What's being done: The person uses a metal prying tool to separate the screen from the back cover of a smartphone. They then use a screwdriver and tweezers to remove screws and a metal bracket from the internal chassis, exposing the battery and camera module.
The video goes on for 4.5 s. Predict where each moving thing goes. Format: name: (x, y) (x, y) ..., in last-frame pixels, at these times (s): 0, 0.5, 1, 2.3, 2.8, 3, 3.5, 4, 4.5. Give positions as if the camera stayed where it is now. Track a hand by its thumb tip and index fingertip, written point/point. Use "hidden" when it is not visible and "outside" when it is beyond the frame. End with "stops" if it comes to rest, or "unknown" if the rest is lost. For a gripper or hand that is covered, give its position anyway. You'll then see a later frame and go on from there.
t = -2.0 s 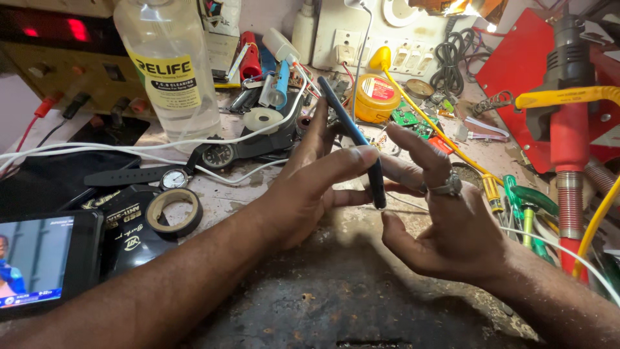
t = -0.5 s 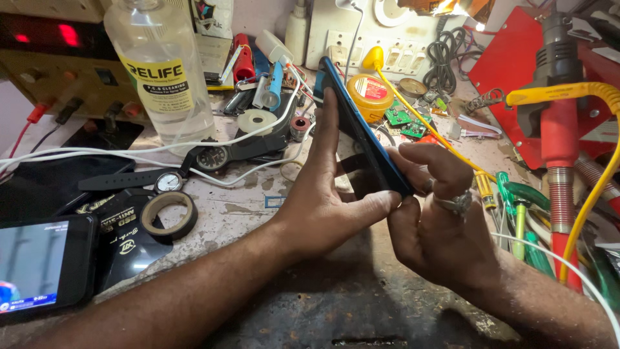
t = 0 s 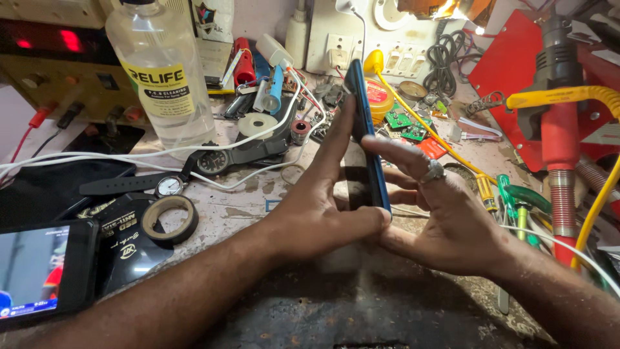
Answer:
black smartphone body: (366, 141) (363, 149) (365, 155) (413, 189) (426, 193) (426, 190) (423, 168) (427, 171) (414, 161)
blue phone back cover: (373, 138) (372, 144) (372, 147) (421, 192) (435, 196) (434, 193) (431, 171) (434, 174) (423, 164)
left hand: (378, 216)/(339, 94) (392, 218)/(335, 99) (394, 222)/(334, 78) (413, 273)/(389, 128) (417, 278)/(398, 130) (407, 274)/(396, 127) (381, 244)/(390, 115) (372, 246)/(389, 121) (378, 243)/(376, 119)
right hand: (374, 229)/(372, 146) (398, 227)/(378, 145) (396, 230)/(389, 123) (458, 143)/(455, 107) (491, 130)/(475, 124) (496, 123)/(483, 123) (501, 152)/(458, 95) (507, 170)/(482, 87) (475, 147)/(446, 93)

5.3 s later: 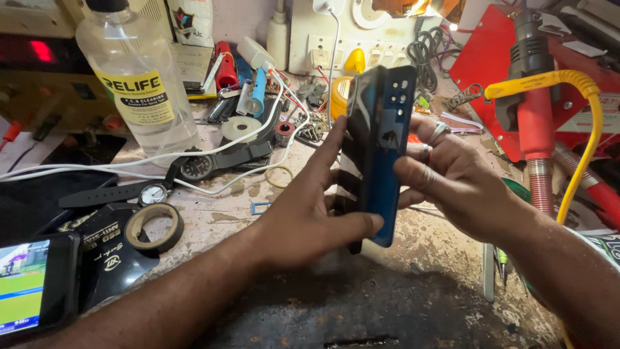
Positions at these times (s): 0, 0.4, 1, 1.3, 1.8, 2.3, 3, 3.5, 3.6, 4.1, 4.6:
black smartphone body: (358, 155) (334, 162) (337, 164) (330, 157) (244, 82) (261, 93) (243, 92) (254, 95) (261, 98) (259, 92) (299, 129)
blue phone back cover: (390, 155) (382, 161) (383, 161) (389, 157) (391, 198) (367, 252) (367, 252) (367, 241) (368, 239) (295, 247) (226, 274)
left hand: (371, 225)/(341, 117) (344, 193)/(354, 202) (351, 194)/(363, 178) (324, 176)/(347, 183) (241, 102)/(266, 66) (254, 112)/(284, 78) (236, 109)/(269, 73) (247, 108)/(284, 77) (251, 109)/(291, 80) (245, 99)/(283, 71) (280, 119)/(321, 116)
right hand: (405, 165)/(383, 130) (413, 144)/(385, 131) (411, 147)/(383, 131) (414, 142)/(392, 138) (402, 162)/(385, 153) (361, 195)/(357, 172) (291, 195)/(293, 184) (414, 308)/(389, 239) (416, 307)/(387, 242) (294, 308)/(298, 233) (381, 185)/(376, 171)

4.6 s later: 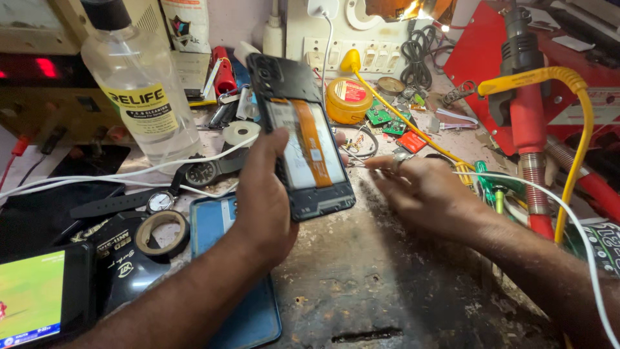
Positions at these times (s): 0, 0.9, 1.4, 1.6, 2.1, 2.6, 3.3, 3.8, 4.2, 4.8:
black smartphone body: (301, 138) (361, 194) (356, 226) (355, 231) (357, 229) (362, 231) (365, 229) (366, 227) (368, 231) (368, 235)
slim green precision screwdriver: (499, 204) (499, 204) (499, 204) (499, 204) (499, 204) (481, 214) (366, 150) (356, 141) (351, 139) (345, 147)
left hand: (284, 130)/(321, 124) (331, 154)/(339, 161) (324, 266)/(303, 204) (321, 264)/(289, 208) (331, 272)/(295, 202) (329, 281)/(304, 210) (327, 270)/(310, 211) (329, 267)/(314, 212) (326, 265)/(320, 206) (325, 210)/(324, 196)
right hand: (380, 185)/(374, 172) (382, 245)/(369, 153) (396, 269)/(360, 186) (396, 217)/(382, 171) (485, 189)/(500, 177) (483, 182)/(482, 156) (369, 151)/(374, 129) (349, 172)/(367, 120) (354, 179)/(373, 127) (349, 187)/(370, 133)

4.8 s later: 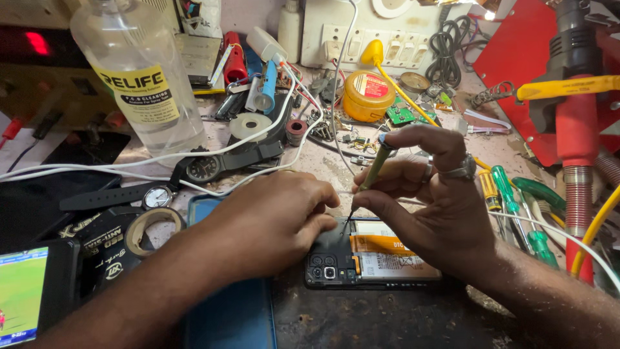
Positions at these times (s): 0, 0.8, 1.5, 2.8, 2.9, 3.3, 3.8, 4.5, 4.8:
slim green precision screwdriver: (371, 174) (363, 184) (358, 188) (375, 196) (369, 197) (381, 195) (382, 194) (412, 165) (398, 171)
left hand: (333, 230)/(333, 211) (329, 223)/(341, 216) (333, 225)/(341, 215) (334, 226)/(341, 220) (333, 227)/(339, 222) (345, 231)/(343, 218) (351, 232)/(343, 220) (347, 202)/(338, 199) (336, 185)/(335, 180)
right hand: (364, 205)/(394, 142) (369, 189)/(394, 148) (348, 219)/(382, 156) (360, 206)/(388, 155) (367, 208)/(385, 160) (361, 215)/(388, 157) (361, 212)/(388, 145) (393, 173)/(435, 111) (385, 178)/(420, 116)

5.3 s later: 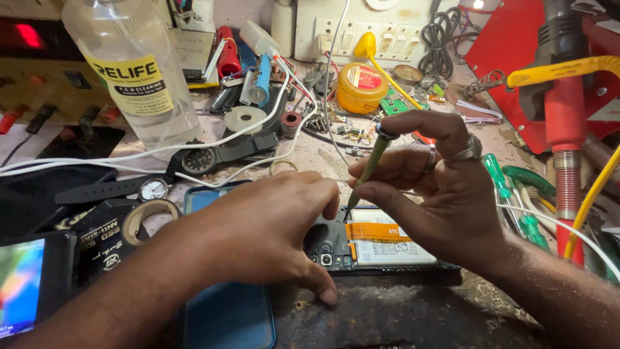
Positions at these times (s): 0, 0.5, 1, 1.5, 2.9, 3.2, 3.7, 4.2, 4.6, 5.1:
black smartphone body: (378, 240) (377, 236) (380, 227) stops
slim green precision screwdriver: (367, 169) (358, 172) (353, 180) (365, 170) (364, 176) (360, 168) (364, 167) (396, 148) (399, 147) (380, 190)
left hand: (327, 301)/(326, 219) (325, 276)/(327, 189) (331, 272)/(333, 168) (336, 242)/(331, 210) (334, 223)/(339, 209) (340, 219)/(338, 207) (346, 220)/(340, 210) (347, 187)/(339, 185) (336, 190)/(330, 184) (344, 275)/(341, 225)
right hand: (368, 194)/(389, 131) (350, 200)/(380, 134) (334, 205)/(372, 138) (347, 201)/(386, 130) (361, 192)/(379, 140) (360, 193)/(375, 136) (366, 188)/(376, 132) (387, 164)/(418, 105) (389, 166)/(420, 104) (377, 219)/(398, 153)

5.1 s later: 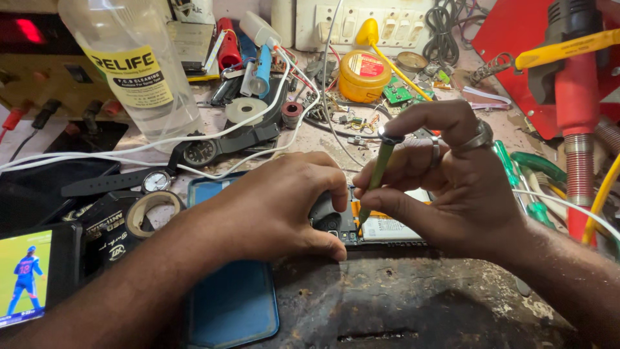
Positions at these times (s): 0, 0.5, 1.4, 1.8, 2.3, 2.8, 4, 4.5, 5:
black smartphone body: (386, 216) (383, 219) (387, 221) (389, 219) (390, 220) (392, 224) (390, 222) (422, 244) (422, 244)
slim green precision screwdriver: (377, 174) (371, 190) (383, 196) (371, 206) (375, 201) (384, 189) (410, 141) (378, 159) (365, 167)
left hand: (341, 261)/(339, 211) (338, 261)/(350, 235) (341, 258)/(349, 238) (338, 251)/(351, 232) (351, 254)/(346, 242) (356, 255)/(353, 243) (322, 273)/(312, 188) (351, 297)/(330, 206) (346, 292)/(335, 214)
right hand: (374, 204)/(394, 135) (371, 221)/(393, 149) (377, 217)/(401, 163) (384, 226)/(390, 174) (383, 221)/(395, 165) (389, 194)/(402, 145) (410, 143)/(436, 94) (384, 165)/(408, 116) (357, 182)/(385, 125)

